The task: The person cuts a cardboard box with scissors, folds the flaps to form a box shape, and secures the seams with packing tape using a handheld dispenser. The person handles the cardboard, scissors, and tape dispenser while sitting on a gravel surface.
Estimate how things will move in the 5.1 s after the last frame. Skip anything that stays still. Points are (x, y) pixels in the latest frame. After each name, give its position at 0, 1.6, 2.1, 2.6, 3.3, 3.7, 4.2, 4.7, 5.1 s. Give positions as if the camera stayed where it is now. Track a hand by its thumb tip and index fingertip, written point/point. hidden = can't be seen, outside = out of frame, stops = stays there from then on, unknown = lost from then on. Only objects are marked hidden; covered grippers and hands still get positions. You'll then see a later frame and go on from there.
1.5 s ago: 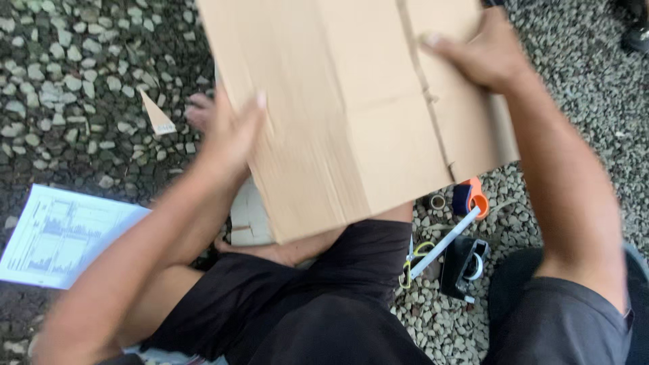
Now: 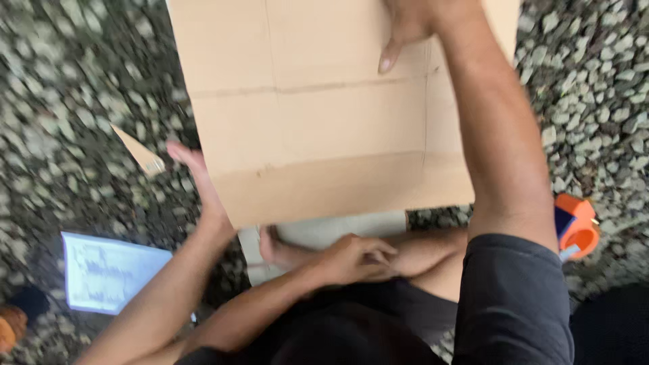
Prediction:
brown cardboard box: (335, 101) (337, 118) (351, 145) (337, 152) (353, 166) (351, 159) (330, 131) (323, 129) (318, 115)
orange and blue packing tape dispenser: (574, 225) (574, 225) (574, 225) (574, 225) (574, 225) (568, 243) (618, 224) (462, 168) (451, 155)
right hand: (384, 71)/(396, 19) (321, 154)/(344, 113) (342, 173)/(386, 140) (341, 169)/(384, 138) (367, 179)/(408, 150) (534, 231)/(569, 243) (601, 225)/(623, 229) (457, 212)/(495, 148) (457, 203)/(477, 135)

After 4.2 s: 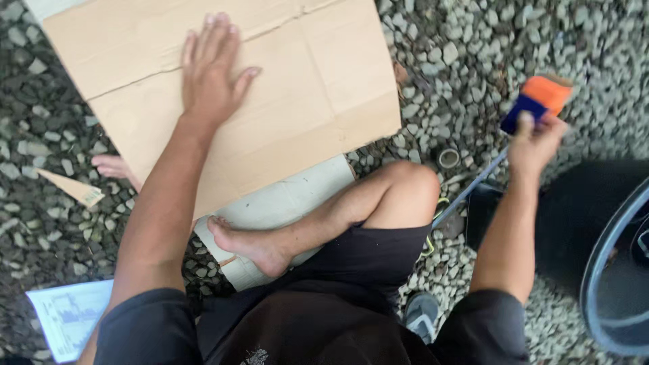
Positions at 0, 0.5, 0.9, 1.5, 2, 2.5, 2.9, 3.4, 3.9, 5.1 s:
brown cardboard box: (233, 91) (209, 82) (200, 70) (192, 65) stops
orange and blue packing tape dispenser: (536, 105) (359, 83) (356, 81) (343, 78) (298, 18) outside outside (256, 3) (250, 6) outside
left hand: (254, 72)/(230, 28) (260, 58)/(250, 15) (263, 31)/(259, 14) (255, 8)/(262, 2) outside outside outside outside outside outside
right hand: (524, 112)/(543, 110) (369, 127)/(384, 57) (374, 123)/(372, 55) (367, 110)/(346, 43) (294, 48)/(314, 21) (277, 32)/outside (279, 39)/outside (279, 44)/outside (275, 45)/outside (279, 35)/outside

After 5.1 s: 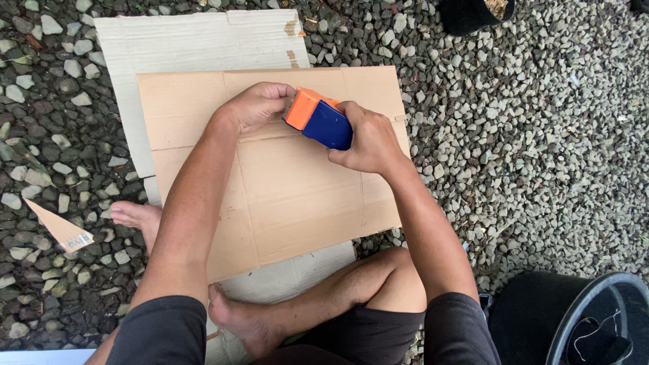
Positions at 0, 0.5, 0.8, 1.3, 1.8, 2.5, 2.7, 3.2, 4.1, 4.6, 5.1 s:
orange and blue packing tape dispenser: (319, 120) (316, 129) (316, 130) (328, 141) (324, 147) (326, 164) (326, 163) (326, 161) (324, 158) (322, 163) (334, 199)
left hand: (294, 102)/(303, 102) (295, 110)/(301, 110) (295, 111)/(301, 110) (306, 111)/(307, 115) (302, 110)/(300, 110) (307, 108)/(304, 106) (307, 110)/(307, 107) (306, 108)/(298, 85) (302, 109)/(315, 98) (293, 121)/(312, 110) (295, 130)/(311, 106)
right hand: (335, 150)/(339, 109) (330, 158)/(340, 120) (329, 160)/(341, 121) (338, 170)/(351, 133) (325, 180)/(346, 152) (318, 174)/(343, 174) (319, 168)/(343, 173) (317, 166)/(346, 161) (315, 163)/(341, 141) (314, 167)/(333, 135) (326, 199)/(342, 170)

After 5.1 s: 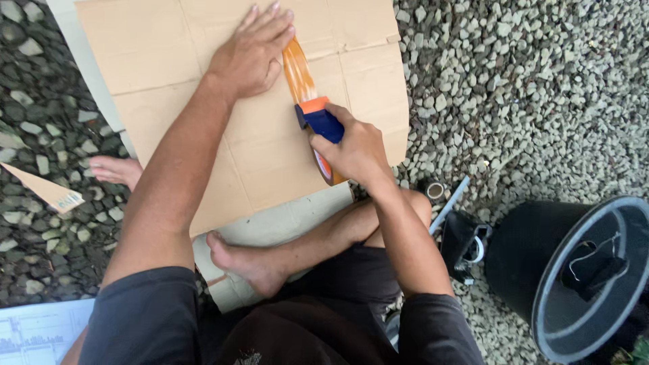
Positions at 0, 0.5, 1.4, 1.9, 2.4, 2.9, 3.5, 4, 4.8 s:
brown cardboard box: (253, 96) (252, 103) (256, 117) (255, 103) (259, 96) (262, 88) (265, 92) (267, 106) (267, 106)
orange and blue packing tape dispenser: (323, 134) (321, 134) (339, 157) (351, 147) (354, 123) (339, 253) (317, 239) (313, 235) (262, 132)
left hand: (276, 59)/(291, 27) (285, 89)/(302, 63) (312, 117)/(306, 59) (312, 117)/(308, 57) (314, 118)/(310, 57) (329, 141)/(312, 49) (271, 151)/(261, 120) (294, 254)/(299, 226) (229, 27)/(224, 21)
right hand: (313, 134)/(330, 101) (313, 136)/(330, 107) (321, 145)/(336, 125) (337, 124)/(342, 128) (337, 109)/(337, 118) (338, 243)/(322, 225) (323, 267)/(315, 234) (300, 267)/(330, 237) (244, 164)/(275, 151)

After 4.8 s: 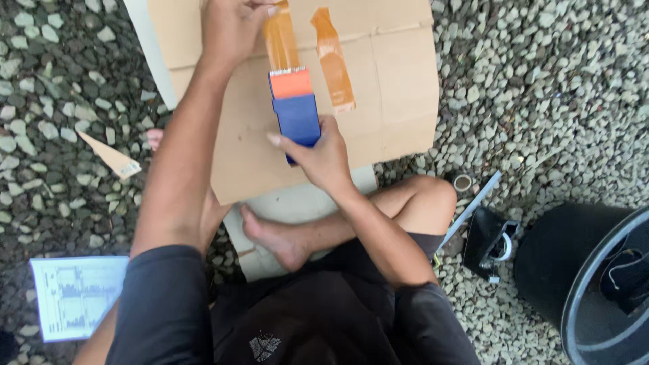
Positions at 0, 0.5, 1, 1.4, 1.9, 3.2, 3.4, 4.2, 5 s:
orange and blue packing tape dispenser: (295, 112) (303, 96) (304, 96) (300, 98) (305, 145) (314, 171) (314, 169) stops
left hand: (271, 15)/(267, 10) (281, 16)/outside (278, 38)/(287, 10) (283, 109)/(284, 22) (284, 105)/(285, 22) (286, 107)/(295, 48) (286, 106)/(297, 53) (296, 91)/(295, 60) (308, 124)/(301, 69)
right hand: (278, 140)/(306, 131) (282, 106)/(299, 110) (286, 108)/(330, 75) (287, 112)/(325, 67) (297, 159)/(330, 114) (307, 184)/(338, 145) (309, 184)/(338, 147) (304, 188)/(333, 146) (301, 186)/(333, 146)

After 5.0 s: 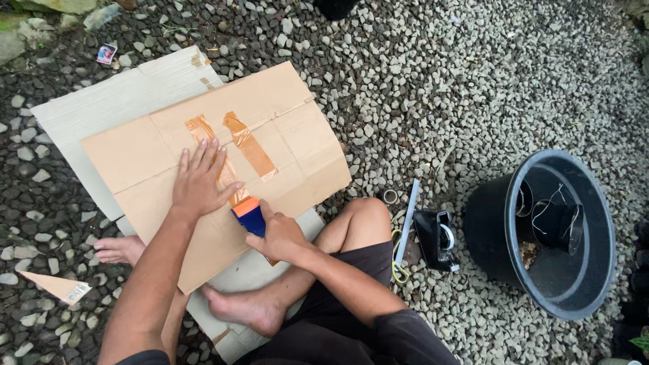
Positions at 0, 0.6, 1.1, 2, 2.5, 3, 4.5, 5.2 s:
brown cardboard box: (218, 167) (214, 166) (221, 173) (225, 163) (222, 157) (214, 156) (233, 162) (233, 162)
orange and blue packing tape dispenser: (253, 222) (259, 228) (272, 216) (267, 201) (277, 190) (347, 251) (315, 221) (305, 217)
left hand: (241, 187)/(222, 147) (245, 200)/(220, 150) (246, 198)/(221, 144) (248, 190)/(230, 137) (255, 187)/(231, 134) (254, 208)/(230, 136) (261, 170)/(252, 157) (286, 196)/(285, 198)
right hand: (249, 239)/(268, 198) (256, 243)/(269, 208) (244, 204)/(254, 213) (236, 201)/(254, 197) (261, 196)/(272, 203) (328, 228)/(334, 240) (310, 245)/(323, 207) (303, 237)/(319, 200)

